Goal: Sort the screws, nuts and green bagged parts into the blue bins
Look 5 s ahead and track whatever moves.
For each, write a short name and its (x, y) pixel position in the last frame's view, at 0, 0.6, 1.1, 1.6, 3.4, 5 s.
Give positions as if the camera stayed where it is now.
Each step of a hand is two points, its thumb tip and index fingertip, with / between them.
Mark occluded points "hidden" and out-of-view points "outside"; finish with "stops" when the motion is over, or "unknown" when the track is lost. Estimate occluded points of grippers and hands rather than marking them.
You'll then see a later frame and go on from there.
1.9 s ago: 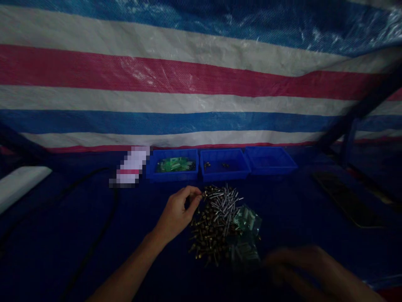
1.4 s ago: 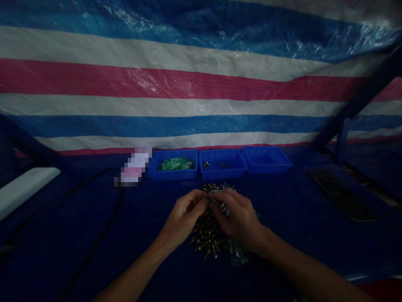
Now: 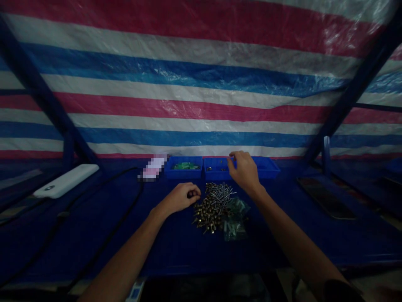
brass screw: hidden (211, 177) (228, 153) hidden hidden hidden
left hand: (199, 197)/(201, 198) (213, 180)/(209, 177) (202, 184)/(206, 182) (202, 186)/(204, 185) unknown
right hand: (230, 160)/(230, 157) (216, 181)/(214, 181) (231, 161)/(230, 157) (218, 178)/(216, 174) (221, 173)/(224, 165) (208, 189)/(204, 182)

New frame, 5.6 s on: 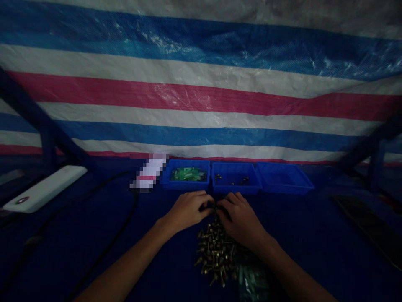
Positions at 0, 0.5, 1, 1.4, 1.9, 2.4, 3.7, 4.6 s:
brass screw: hidden (212, 205) (253, 167) hidden hidden hidden hidden hidden
brass screw: hidden hidden hidden hidden (213, 210) (260, 203) hidden hidden
brass screw: hidden hidden hidden hidden hidden hidden (214, 208) (265, 176)
left hand: (210, 211)/(213, 206) (211, 205)/(212, 208) (213, 211)/(221, 207) (213, 208)/(214, 212) (212, 209)/(212, 217) (213, 213)/(222, 208) (210, 211)/(214, 209) (209, 218)/(222, 223)
right hand: (220, 211)/(217, 208) (215, 209)/(210, 208) (254, 177)/(254, 168) (212, 216)/(209, 209) (215, 216)/(213, 217) (258, 205)/(253, 203) (220, 212)/(216, 206) (261, 184)/(262, 180)

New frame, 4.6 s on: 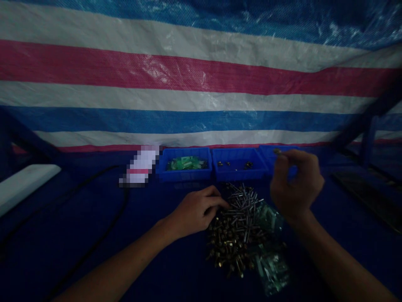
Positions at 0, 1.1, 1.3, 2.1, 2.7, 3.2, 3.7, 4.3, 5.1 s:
brass screw: hidden hidden hidden hidden (221, 196) (262, 174) hidden hidden hidden
left hand: (215, 206)/(230, 209) (219, 194)/(214, 187) (221, 192)/(215, 188) (223, 212)/(225, 210) (222, 197)/(219, 201) (220, 221)/(224, 222) (219, 197)/(214, 201) (220, 200)/(214, 207) (209, 210)/(209, 208)
right hand: (273, 160)/(274, 157) (222, 202)/(221, 198) (224, 197)/(223, 197) (247, 172)/(247, 163) (225, 199)/(224, 199) (264, 180)/(261, 176) (232, 189)/(230, 185) (222, 204)/(222, 205) (240, 184)/(236, 176)

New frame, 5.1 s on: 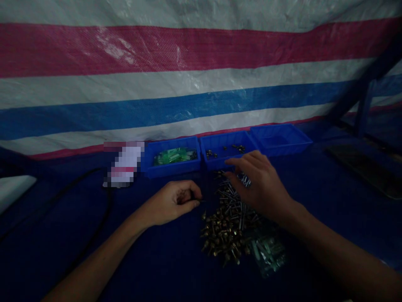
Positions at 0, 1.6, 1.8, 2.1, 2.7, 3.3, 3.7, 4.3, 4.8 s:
brass screw: hidden hidden (207, 201) (211, 199) (271, 154) hidden hidden hidden hidden
brass screw: hidden hidden hidden hidden hidden hidden hidden (204, 210) (204, 192)
left hand: (200, 204)/(200, 202) (202, 202)/(201, 200) (207, 203)/(206, 201) (209, 203)/(206, 196) (216, 214)/(222, 212) (217, 215)/(216, 213) (207, 195)/(209, 197) (200, 211)/(205, 208) (203, 194)/(206, 194)

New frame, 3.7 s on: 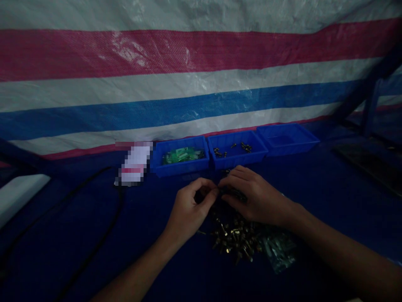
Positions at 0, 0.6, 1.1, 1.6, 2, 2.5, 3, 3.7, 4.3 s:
brass screw: hidden (215, 207) (215, 189) (257, 132) hidden hidden hidden hidden hidden
brass screw: hidden hidden hidden (220, 214) (210, 187) (252, 152) hidden hidden hidden
left hand: (218, 192)/(219, 194) (211, 208)/(216, 205) (214, 191)/(217, 190) (218, 215)/(219, 214) (207, 184)/(209, 188) (195, 194)/(199, 192) (210, 192)/(211, 197) (218, 219)/(225, 221) (207, 207)/(213, 207)
right hand: (225, 197)/(220, 191) (246, 155)/(245, 145) (221, 189)/(219, 189) (262, 143)/(258, 137) (216, 194)/(212, 189) (249, 157)/(245, 154) (217, 195)/(214, 192) (250, 146)/(250, 136) (220, 199)/(217, 191)

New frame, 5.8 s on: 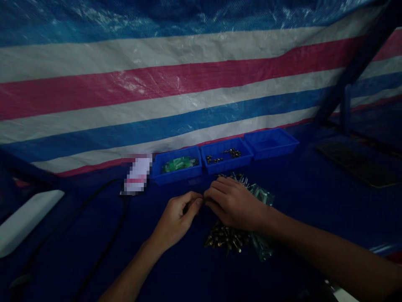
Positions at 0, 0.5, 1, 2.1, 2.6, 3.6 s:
brass screw: (203, 198) (223, 187) (221, 196) (223, 193) (221, 190) hidden
left hand: (203, 200)/(205, 204) (220, 187)/(222, 197) (225, 201)/(221, 208) (221, 197)/(219, 206) (219, 193)/(218, 204) (223, 165)/(210, 157)
right hand: (209, 204)/(208, 202) (224, 193)/(227, 196) (226, 197)/(225, 198) (226, 195)/(228, 198) (229, 190)/(226, 189) (244, 162)/(245, 151)

